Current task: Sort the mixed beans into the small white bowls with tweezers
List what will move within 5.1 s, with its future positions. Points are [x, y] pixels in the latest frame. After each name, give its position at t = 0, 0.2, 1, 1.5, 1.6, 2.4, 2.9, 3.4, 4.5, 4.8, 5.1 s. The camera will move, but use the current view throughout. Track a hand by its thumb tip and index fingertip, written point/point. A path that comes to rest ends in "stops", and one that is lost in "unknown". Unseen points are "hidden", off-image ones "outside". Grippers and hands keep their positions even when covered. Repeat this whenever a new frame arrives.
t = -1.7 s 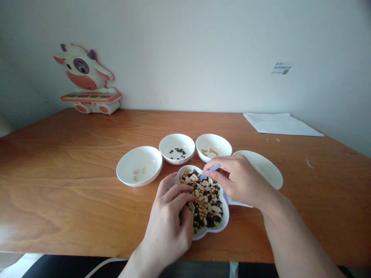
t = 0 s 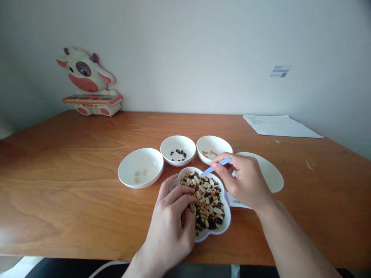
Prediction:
light blue plastic tweezers: [215, 167] [213, 168] [211, 170] [211, 170] [211, 169] [210, 171] [213, 166] [198, 156] [209, 169] [211, 169] [212, 169]
right hand: [213, 164]/[212, 169] [210, 167]/[208, 171] [209, 167]/[208, 172] [210, 167]/[207, 172] [211, 167]/[208, 172] [209, 168]/[205, 174] [212, 163]/[209, 167] [197, 155]/[191, 157] [209, 168]/[205, 173] stops

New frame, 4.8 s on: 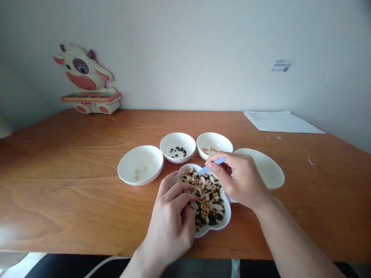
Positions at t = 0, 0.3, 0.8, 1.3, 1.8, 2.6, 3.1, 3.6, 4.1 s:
light blue plastic tweezers: [211, 166] [212, 165] [204, 174] [209, 172] [204, 177] [203, 178] [209, 153] [212, 153] [212, 166]
right hand: [209, 163]/[207, 169] [210, 163]/[208, 168] [205, 173]/[202, 178] [206, 172]/[205, 177] [203, 178]/[200, 182] [205, 177]/[200, 183] [209, 152]/[204, 152] [211, 153]/[208, 153] [210, 163]/[209, 169]

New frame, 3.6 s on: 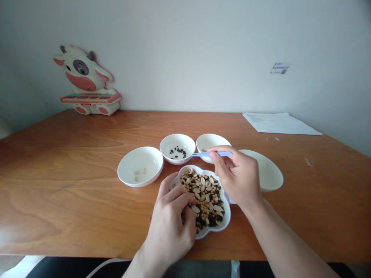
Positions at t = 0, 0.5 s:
light blue plastic tweezers: [212, 154] [212, 168]
right hand: [211, 155]/[208, 154] [210, 164]/[208, 170]

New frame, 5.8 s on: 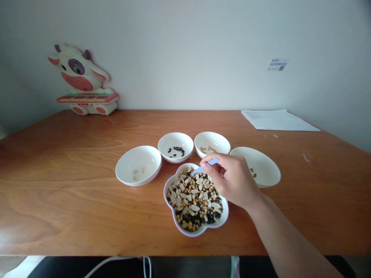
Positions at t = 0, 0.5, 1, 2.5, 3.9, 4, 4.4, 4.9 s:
light blue plastic tweezers: [206, 166] [202, 168] [203, 167] [230, 147] [205, 174] stops
right hand: [203, 165]/[202, 169] [201, 167]/[199, 171] [203, 165]/[199, 169] [229, 144]/[227, 146] [202, 174]/[201, 178] [201, 174]/[200, 178] [202, 174]/[201, 179] [204, 170]/[201, 175]

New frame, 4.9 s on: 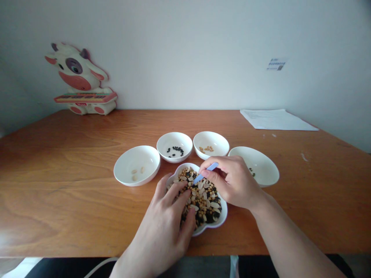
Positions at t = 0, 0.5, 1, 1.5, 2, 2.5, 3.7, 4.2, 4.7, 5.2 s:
light blue plastic tweezers: [205, 172] [231, 147] [229, 147] [227, 152] [208, 174] [209, 166] [206, 168] [223, 152] [228, 148] [227, 148]
left hand: [190, 208]/[198, 195] [189, 207]/[197, 198] [191, 207]/[196, 203] [190, 207]/[198, 199] stops
right hand: [203, 170]/[200, 175] [231, 144]/[228, 145] [231, 144]/[228, 146] [226, 148]/[224, 151] [204, 170]/[205, 177] [207, 162]/[205, 169] [205, 165]/[202, 171] [222, 148]/[220, 152] [227, 144]/[225, 146] [225, 145]/[224, 147]

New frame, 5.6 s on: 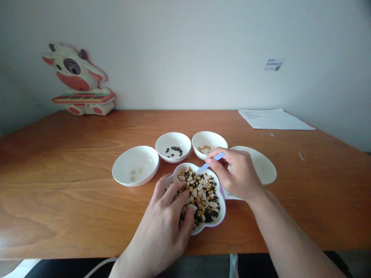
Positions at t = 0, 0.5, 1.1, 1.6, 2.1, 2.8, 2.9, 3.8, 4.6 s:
light blue plastic tweezers: [211, 162] [207, 166] [206, 169] [206, 168] [219, 156] [226, 147] [226, 147] [230, 157] [218, 181]
left hand: [189, 205]/[198, 197] [189, 206]/[196, 197] [188, 206]/[197, 197] [189, 206]/[196, 198] [181, 211]/[196, 196] [184, 209]/[197, 194] [184, 208]/[198, 194] [188, 207]/[199, 195] [186, 205]/[197, 190]
right hand: [209, 160]/[208, 165] [205, 163]/[204, 169] [204, 167]/[203, 172] [203, 167]/[203, 173] [217, 152]/[215, 157] [226, 144]/[222, 145] [226, 144]/[222, 145] [227, 151]/[225, 156] [213, 180]/[213, 185]

